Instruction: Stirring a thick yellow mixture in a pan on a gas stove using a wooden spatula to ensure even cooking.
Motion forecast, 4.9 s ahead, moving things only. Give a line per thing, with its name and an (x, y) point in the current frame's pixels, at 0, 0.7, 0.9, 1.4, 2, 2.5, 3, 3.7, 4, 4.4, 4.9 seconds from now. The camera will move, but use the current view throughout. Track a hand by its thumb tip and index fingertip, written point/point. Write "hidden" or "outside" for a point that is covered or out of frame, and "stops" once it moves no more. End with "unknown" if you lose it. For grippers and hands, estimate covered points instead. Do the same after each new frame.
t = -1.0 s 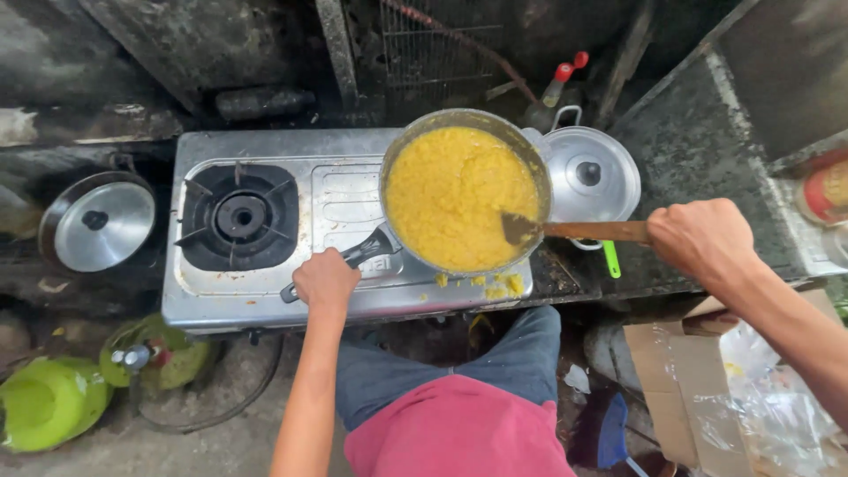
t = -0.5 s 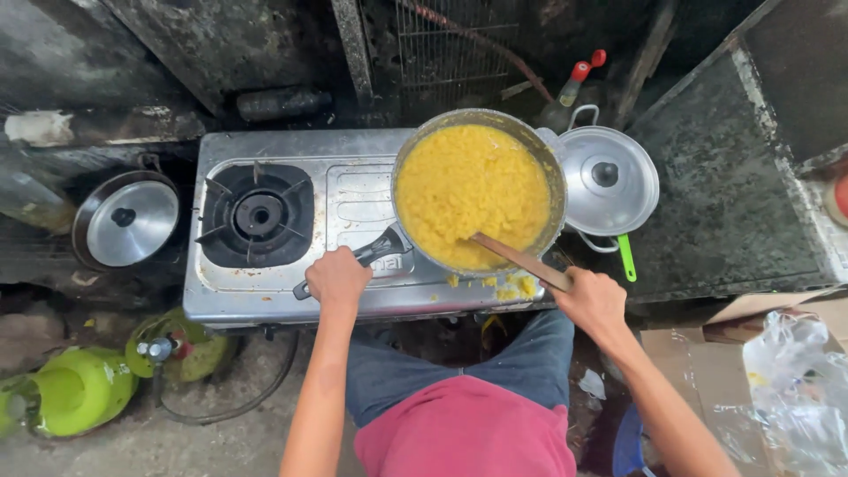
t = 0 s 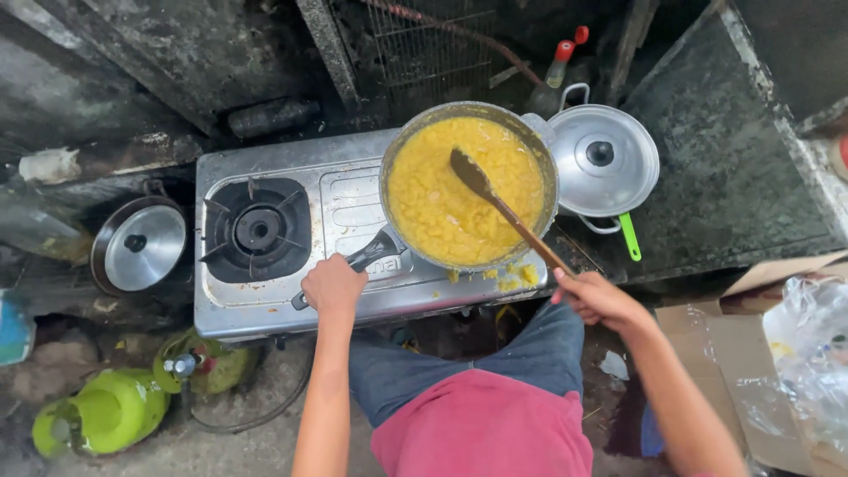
wooden spatula: (519, 227) (501, 268) (480, 266) (535, 231) (566, 239) (527, 236) (508, 240) (486, 221) (511, 260) (486, 247) (514, 242)
right hand: (553, 268)/(557, 301) (530, 308)/(548, 304) (507, 312)/(519, 318) (562, 293)/(554, 312) (594, 266)/(646, 281) (536, 272)/(565, 264) (540, 299)/(551, 275) (505, 233)/(502, 215) (559, 321)/(545, 276) (501, 289)/(511, 254) (549, 283)/(556, 242)

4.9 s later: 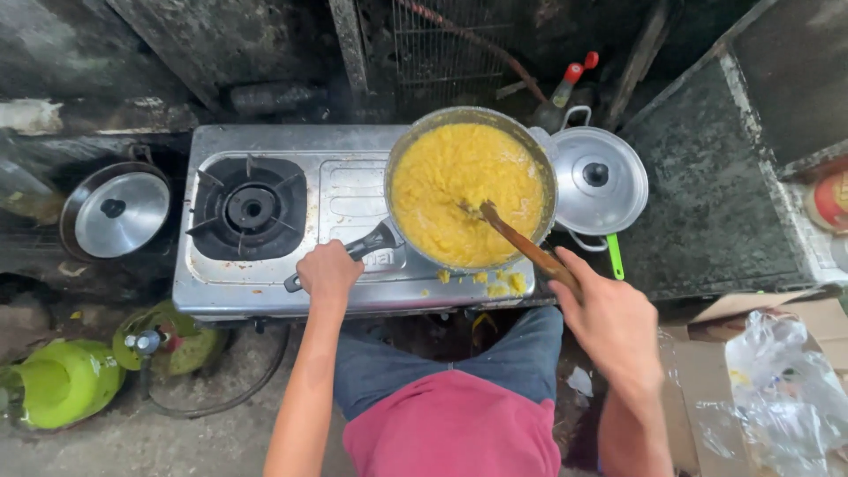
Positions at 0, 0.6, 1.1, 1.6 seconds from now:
wooden spatula: (522, 244) (505, 227) (578, 276) (520, 214)
right hand: (552, 286)/(562, 249) (517, 259)/(530, 233) (623, 329)/(632, 280) (532, 242)/(544, 213)

